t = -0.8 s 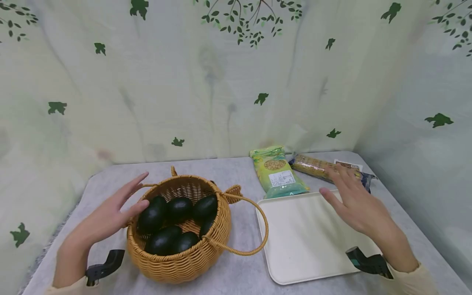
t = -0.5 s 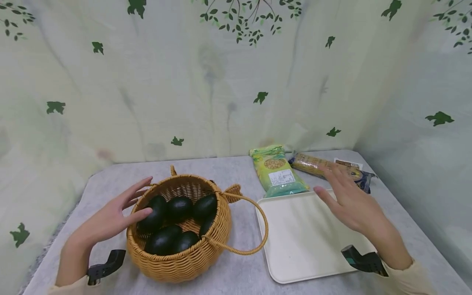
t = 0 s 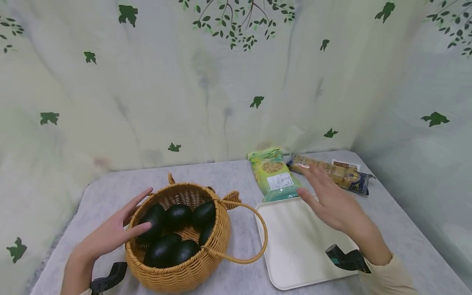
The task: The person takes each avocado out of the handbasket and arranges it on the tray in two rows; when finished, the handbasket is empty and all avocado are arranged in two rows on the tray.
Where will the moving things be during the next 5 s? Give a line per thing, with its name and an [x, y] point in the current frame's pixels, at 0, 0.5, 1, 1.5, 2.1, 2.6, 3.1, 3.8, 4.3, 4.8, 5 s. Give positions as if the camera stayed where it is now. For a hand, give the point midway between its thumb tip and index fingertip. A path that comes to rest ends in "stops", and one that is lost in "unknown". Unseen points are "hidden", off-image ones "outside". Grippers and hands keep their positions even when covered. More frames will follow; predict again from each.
right hand: [293, 179] [280, 175] [272, 172] [260, 171] [220, 184] [196, 194] [174, 202] [164, 207] [166, 208] [166, 213] [166, 213]

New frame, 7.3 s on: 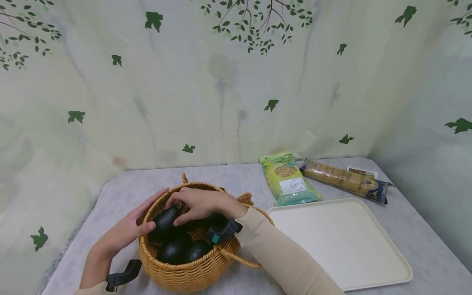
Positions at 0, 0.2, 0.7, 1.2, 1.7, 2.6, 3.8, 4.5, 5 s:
dark green avocado: [165, 223] [166, 222] [168, 223] [167, 224] [174, 227] [197, 221] [210, 225] [242, 208] [261, 202]
right hand: [164, 216] [164, 217] [161, 219] [162, 219] [171, 216] [202, 209] [217, 214] [250, 199] [267, 193]

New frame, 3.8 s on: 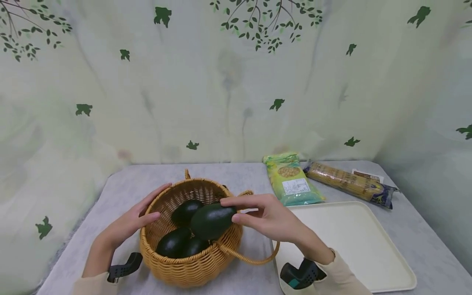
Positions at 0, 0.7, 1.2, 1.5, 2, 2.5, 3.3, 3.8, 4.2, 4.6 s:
dark green avocado: [212, 221] [246, 206] [265, 201] [273, 200] [284, 201] [287, 212] [286, 217] [281, 214] [280, 215] [286, 218]
right hand: [220, 211] [254, 197] [270, 192] [277, 191] [285, 192] [285, 201] [280, 202] [272, 199] [267, 207] [271, 212]

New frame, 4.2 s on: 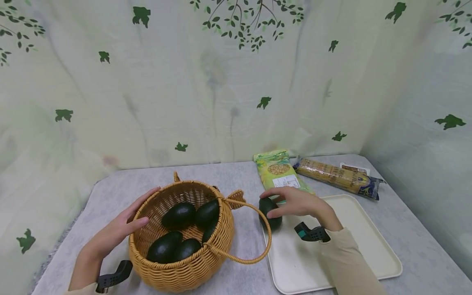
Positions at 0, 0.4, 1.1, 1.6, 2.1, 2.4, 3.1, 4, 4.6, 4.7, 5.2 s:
dark green avocado: [270, 213] [276, 216] [274, 216] [284, 215] stops
right hand: [257, 206] [262, 211] [263, 212] [273, 211] [273, 210] [273, 209] [264, 183] [218, 188] [192, 193] [188, 195] [171, 200]

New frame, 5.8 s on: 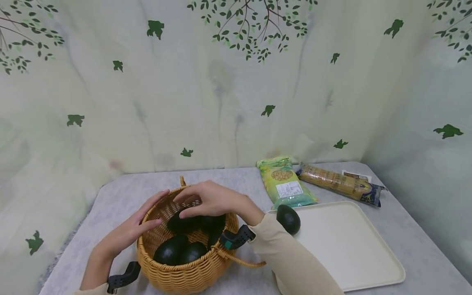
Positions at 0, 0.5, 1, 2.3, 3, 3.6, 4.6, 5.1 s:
dark green avocado: [184, 222] [184, 222] [184, 222] [183, 223] [181, 223] [179, 225] [176, 227] [177, 228]
right hand: [171, 210] [164, 212] [164, 215] [166, 216] [172, 216] [170, 220] [167, 222] [167, 223]

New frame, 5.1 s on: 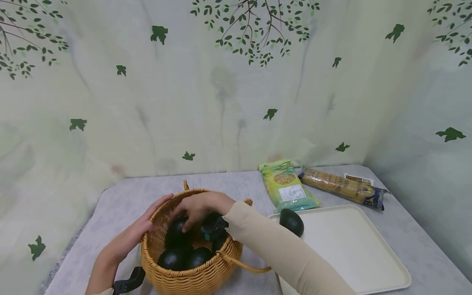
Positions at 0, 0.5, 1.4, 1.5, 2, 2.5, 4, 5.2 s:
dark green avocado: [179, 232] [179, 232] [177, 231] [177, 230] [183, 225] [193, 224] [211, 221] [235, 212]
right hand: [169, 227] [168, 228] [167, 225] [168, 224] [176, 220] [185, 219] [211, 215] [236, 201]

